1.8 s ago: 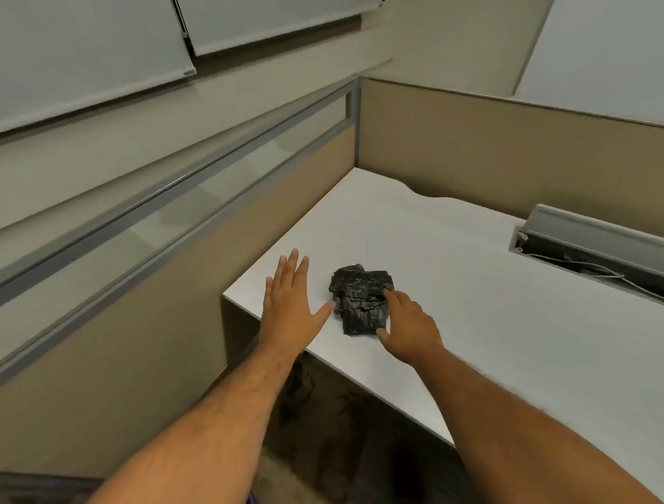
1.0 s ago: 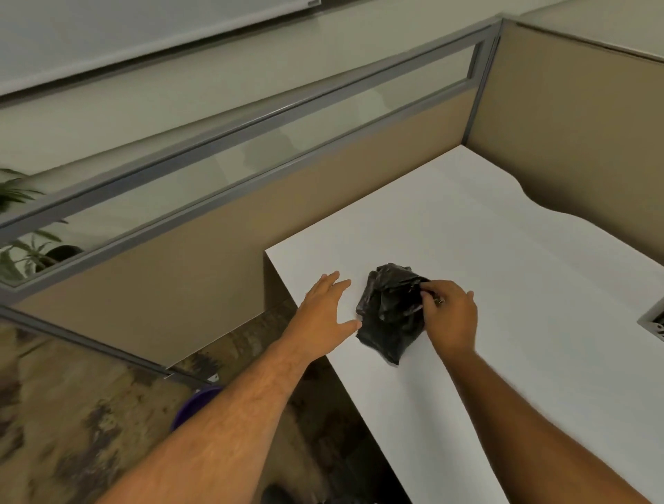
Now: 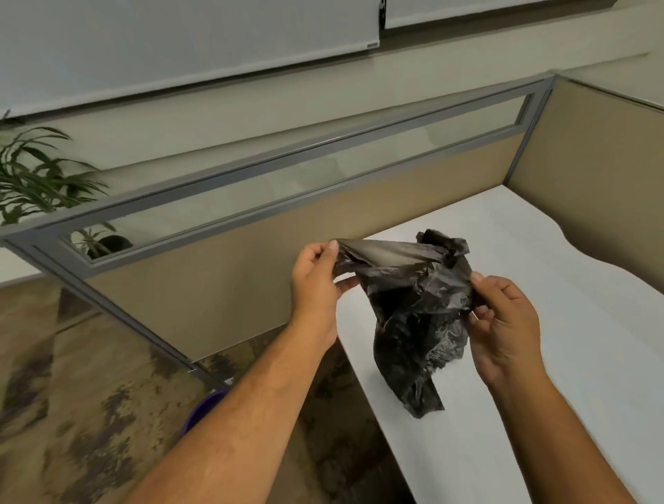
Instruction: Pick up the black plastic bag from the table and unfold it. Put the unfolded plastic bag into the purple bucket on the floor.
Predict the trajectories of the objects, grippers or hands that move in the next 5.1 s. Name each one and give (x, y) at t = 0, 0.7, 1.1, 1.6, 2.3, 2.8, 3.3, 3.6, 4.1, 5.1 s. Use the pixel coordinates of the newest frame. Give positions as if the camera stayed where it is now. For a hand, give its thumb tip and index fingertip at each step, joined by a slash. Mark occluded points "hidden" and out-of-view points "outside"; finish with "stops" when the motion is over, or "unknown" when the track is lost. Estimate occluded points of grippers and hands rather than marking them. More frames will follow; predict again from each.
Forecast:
black plastic bag: (417, 307) (216, 376) (140, 433) (123, 424) (139, 412) (124, 420) (162, 423) (203, 423) (229, 415) (227, 414)
left hand: (335, 247)/(342, 252) (121, 326)/(134, 330) (85, 391)/(83, 400) (31, 393)/(29, 401) (89, 388)/(91, 390) (98, 374)/(99, 377) (154, 375)/(159, 386) (184, 386)/(175, 386) (204, 404)/(213, 385) (195, 408)/(196, 415)
right hand: (468, 278)/(476, 287) (230, 427)/(271, 403) (209, 393)/(208, 392) (188, 396)/(185, 400) (189, 432)/(180, 426) (169, 463)/(159, 452) (197, 454)/(218, 426) (225, 457)/(256, 431) (253, 435)/(274, 407) (249, 436)/(263, 414)

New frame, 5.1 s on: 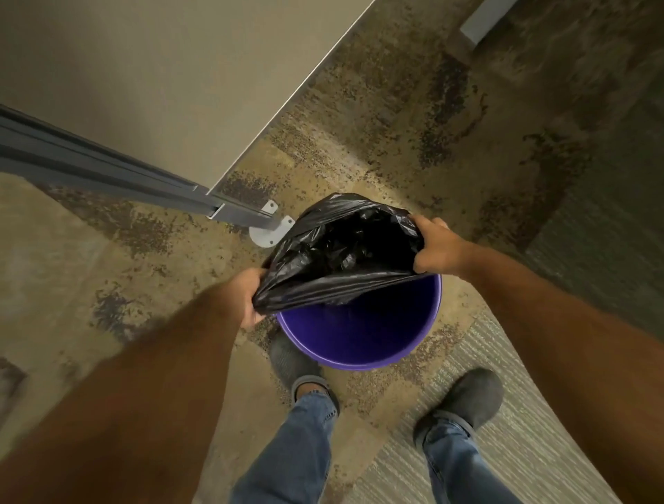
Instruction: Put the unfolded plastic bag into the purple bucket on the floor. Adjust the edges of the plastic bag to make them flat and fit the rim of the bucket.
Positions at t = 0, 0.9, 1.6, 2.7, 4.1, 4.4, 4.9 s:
black plastic bag: (342, 253) (353, 266) (349, 286) (342, 308) (332, 272) (323, 274) (352, 292)
left hand: (270, 271)/(284, 281) (285, 315)/(263, 287) (311, 375)/(317, 368) (344, 398)/(342, 389) (283, 351)/(293, 356) (266, 335)/(275, 335) (319, 390)/(305, 375)
right hand: (418, 265)/(403, 222) (444, 305)/(451, 246) (440, 315)/(438, 314) (438, 326)/(442, 317) (319, 376)/(287, 343) (330, 365)/(316, 329) (427, 304)/(432, 268)

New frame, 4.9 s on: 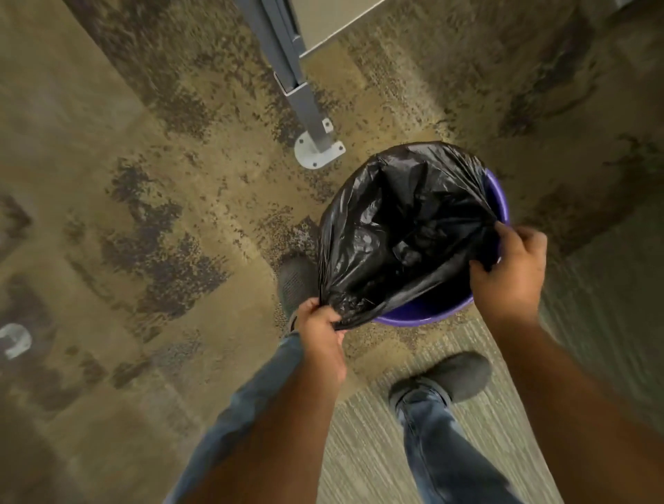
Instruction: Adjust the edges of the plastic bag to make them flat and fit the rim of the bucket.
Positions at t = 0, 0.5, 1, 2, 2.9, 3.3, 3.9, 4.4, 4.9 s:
black plastic bag: (403, 231) (362, 218) (376, 231) (395, 221) (402, 220) (392, 228) stops
purple bucket: (420, 239) (416, 208) (416, 208) (416, 208) (416, 208) (416, 208) (416, 208) (402, 221) (422, 222)
left hand: (337, 316)/(327, 298) (385, 331)/(376, 317) (392, 327)/(383, 329) (390, 133)/(379, 141) (393, 115)/(387, 121) (368, 132)/(369, 140) (320, 170)/(326, 186) (300, 207)/(319, 213) (306, 210)/(308, 209)
right hand: (478, 266)/(496, 232) (431, 226)/(450, 239) (467, 241)/(478, 250) (486, 213)/(485, 211) (497, 176)/(491, 182) (474, 171)/(472, 178) (500, 215)/(485, 218) (462, 278)/(462, 267) (438, 284)/(458, 275)

